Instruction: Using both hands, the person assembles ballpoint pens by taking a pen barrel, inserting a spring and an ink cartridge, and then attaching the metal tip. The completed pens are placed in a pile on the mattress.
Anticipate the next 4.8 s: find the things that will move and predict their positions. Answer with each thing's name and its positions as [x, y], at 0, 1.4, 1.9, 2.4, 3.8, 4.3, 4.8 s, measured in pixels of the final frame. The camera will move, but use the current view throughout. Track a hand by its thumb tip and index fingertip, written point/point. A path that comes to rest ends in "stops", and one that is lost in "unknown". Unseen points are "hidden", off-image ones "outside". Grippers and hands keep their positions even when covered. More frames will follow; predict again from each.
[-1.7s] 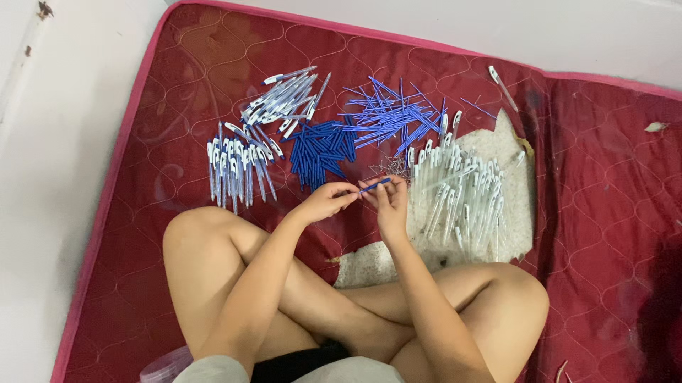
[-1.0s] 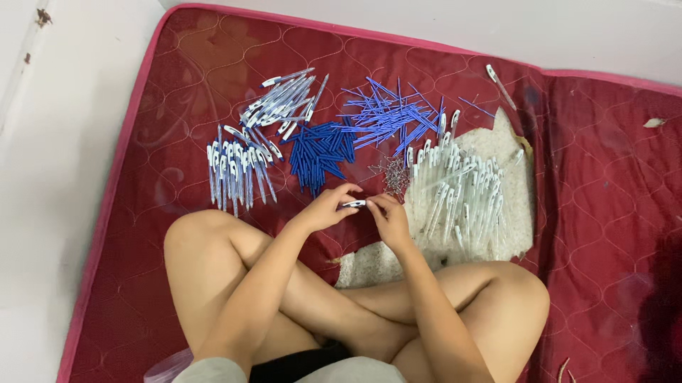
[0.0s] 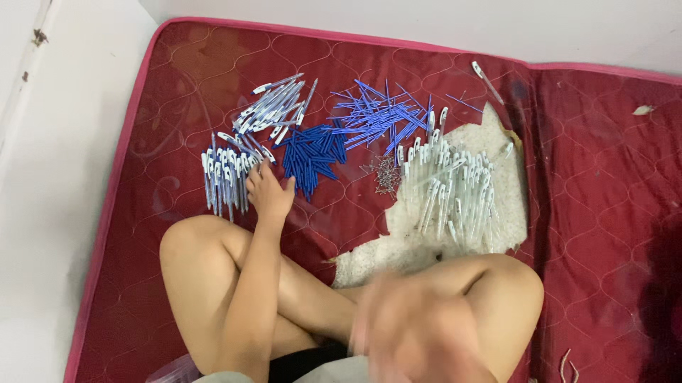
clear pen barrel with white clip: hidden hidden hidden [422, 195] [333, 184] [322, 185] [329, 181]
left hand: [293, 177]/[266, 158] [308, 174]/[300, 163] [320, 176]/[317, 172] [332, 179]/[329, 175] [343, 188]/[348, 181] [332, 173]/[345, 177] [338, 180]/[343, 178]
right hand: [447, 334]/[441, 327] [386, 203]/[372, 201] [406, 190]/[417, 186] [412, 195]/[417, 197] [339, 174]/[338, 166] [384, 143]/[392, 139] [401, 137]/[403, 139]

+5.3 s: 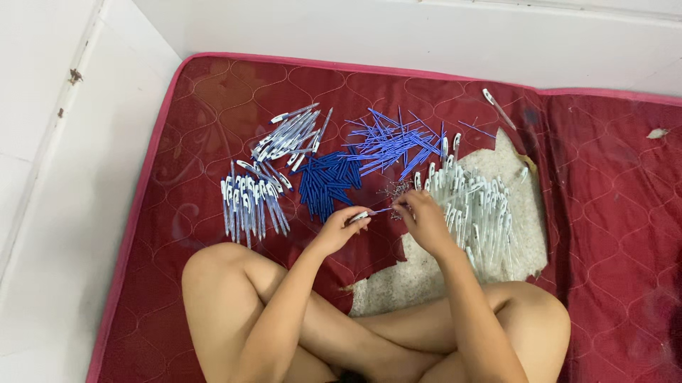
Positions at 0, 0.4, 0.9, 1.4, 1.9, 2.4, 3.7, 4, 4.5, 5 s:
clear pen barrel with white clip: [357, 217] [360, 224] [325, 217] [330, 209] [353, 222] [352, 222] [368, 240] stops
thin blue ink cartridge: [382, 211] [374, 218] [323, 179] [344, 190] [372, 213] hidden hidden hidden hidden hidden
dark blue pen plunger: hidden hidden [348, 195] [365, 192] [390, 202] [375, 211] hidden hidden hidden hidden
left hand: [368, 220]/[373, 211] [372, 223]/[378, 216] [322, 188]/[330, 197] [343, 198]/[350, 202] [369, 219]/[371, 227] [368, 217]/[373, 223] [374, 249]/[371, 238] stops
right hand: [395, 207]/[395, 206] [379, 213]/[377, 212] [344, 200]/[347, 193] [364, 198]/[364, 196] [389, 203]/[385, 201] [369, 217]/[370, 215] [384, 227]/[385, 249] [384, 226]/[388, 252] [389, 228]/[383, 237] [387, 231]/[382, 234]

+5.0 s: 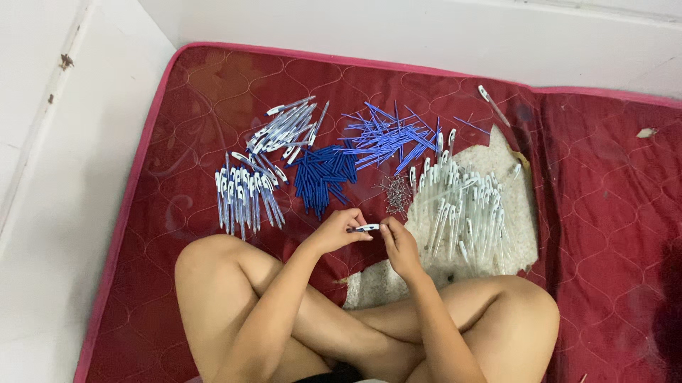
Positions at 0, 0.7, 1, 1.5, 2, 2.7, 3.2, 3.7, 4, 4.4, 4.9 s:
clear pen barrel with white clip: [364, 228] [365, 229] [365, 228] [365, 227] [362, 228] [365, 226] [244, 181] [215, 159] stops
clear pen barrel with white clip: hidden hidden hidden hidden hidden hidden hidden hidden [416, 215] [353, 205] [332, 194]
left hand: [369, 239]/[366, 228] [368, 242]/[366, 231] [369, 241]/[366, 230] [369, 239]/[367, 228] [367, 237]/[365, 228] [366, 235]/[368, 227] [284, 199]/[258, 180] [340, 210]/[338, 205] [343, 214]/[343, 211] [360, 204]/[360, 212] [337, 197]/[343, 199]
right hand: [383, 224]/[378, 227] [380, 221]/[379, 243] [380, 219]/[380, 243] [383, 220]/[380, 237] [379, 225]/[377, 236] [382, 221]/[380, 239] [409, 221]/[416, 221] [412, 224]/[420, 230] [413, 219]/[423, 224] [363, 244]/[370, 243] [371, 197]/[371, 189]

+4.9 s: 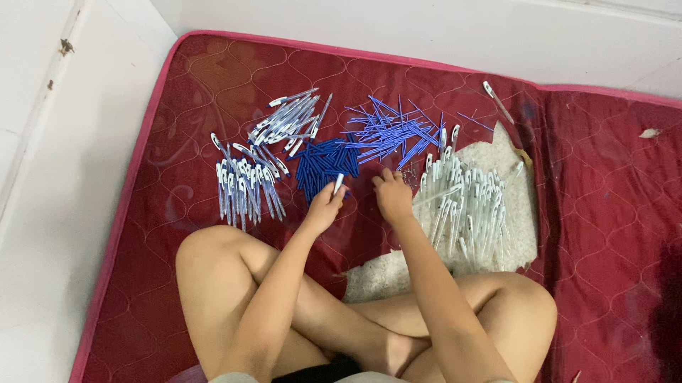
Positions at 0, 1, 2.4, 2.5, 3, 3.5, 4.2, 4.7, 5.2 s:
clear pen barrel with white clip: [337, 186] [352, 198] [340, 198] [341, 199] [347, 202] [349, 205] [347, 201] [318, 189] [345, 202]
thin blue ink cartridge: hidden hidden [413, 149] [413, 149] [407, 165] [380, 192] [362, 191] [327, 172] [362, 195]
dark blue pen plunger: hidden hidden hidden hidden hidden hidden hidden [341, 186] [382, 185]
left hand: [342, 189]/[348, 191] [356, 196]/[362, 190] [353, 195]/[355, 196] [353, 195]/[355, 195] [358, 200]/[359, 196] [360, 204]/[362, 199] [356, 199]/[360, 200] [326, 178]/[332, 184] [357, 200]/[359, 204]
right hand: [375, 190]/[375, 182] [361, 186]/[361, 180] [401, 169]/[398, 172] [400, 169]/[397, 171] [412, 166]/[414, 162] [407, 180]/[409, 177] [364, 188]/[367, 183] [342, 195]/[347, 190] [381, 184]/[379, 185]

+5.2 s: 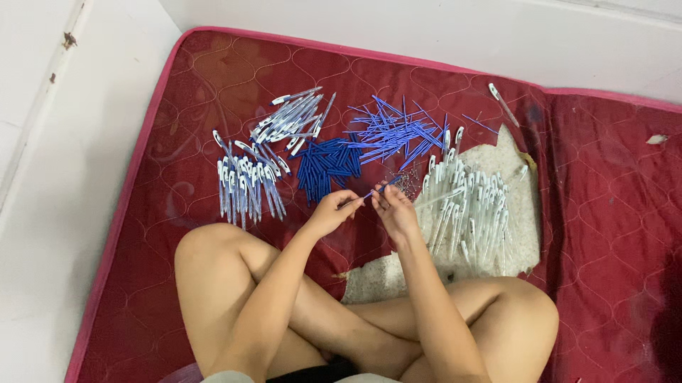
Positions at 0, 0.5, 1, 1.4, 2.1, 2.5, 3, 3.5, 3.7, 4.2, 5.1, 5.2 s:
clear pen barrel with white clip: [350, 202] [350, 205] [349, 204] [352, 210] [364, 220] [367, 219] [374, 215] stops
dark blue pen plunger: [387, 185] [382, 189] [376, 191] [371, 204] hidden hidden hidden hidden hidden hidden hidden hidden
left hand: [361, 200]/[363, 204] [362, 202]/[364, 206] [361, 201]/[364, 206] [364, 209]/[367, 211] [371, 229]/[370, 215] [375, 230]/[376, 211] [372, 224]/[371, 221] stops
right hand: [386, 185]/[384, 185] [382, 189]/[378, 186] [367, 197]/[369, 196] [380, 196]/[374, 194] [372, 212]/[373, 227] [383, 207]/[380, 225] [391, 204]/[389, 224] [396, 202]/[391, 222] [391, 211]/[387, 214] [390, 208]/[388, 232] stops

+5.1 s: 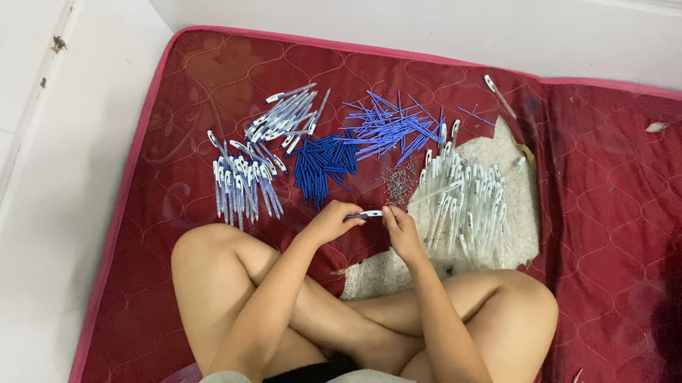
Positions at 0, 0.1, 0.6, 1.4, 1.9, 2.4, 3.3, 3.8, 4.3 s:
clear pen barrel with white clip: [368, 214] [368, 214] [292, 170] [224, 142] stops
clear pen barrel with white clip: [439, 190] [439, 190] [440, 193] [360, 207] [330, 184] [349, 191] [346, 197] [341, 193] [348, 200]
small metal spring: hidden hidden hidden hidden hidden [367, 172] [359, 197] stops
left hand: [363, 223]/[367, 218] [363, 224]/[367, 218] [313, 184]/[297, 178] [355, 193]/[363, 199] [336, 183]/[338, 187] [355, 196]/[356, 194] [356, 204]/[359, 201] [355, 197]/[356, 193] [360, 204]/[360, 199]
right hand: [384, 207]/[382, 225] [385, 205]/[383, 228] [407, 206]/[411, 208] [361, 232]/[356, 231] [372, 184]/[372, 180] [368, 170]/[370, 166] [360, 199]/[359, 196] [359, 202]/[356, 200] [360, 207]/[365, 202]

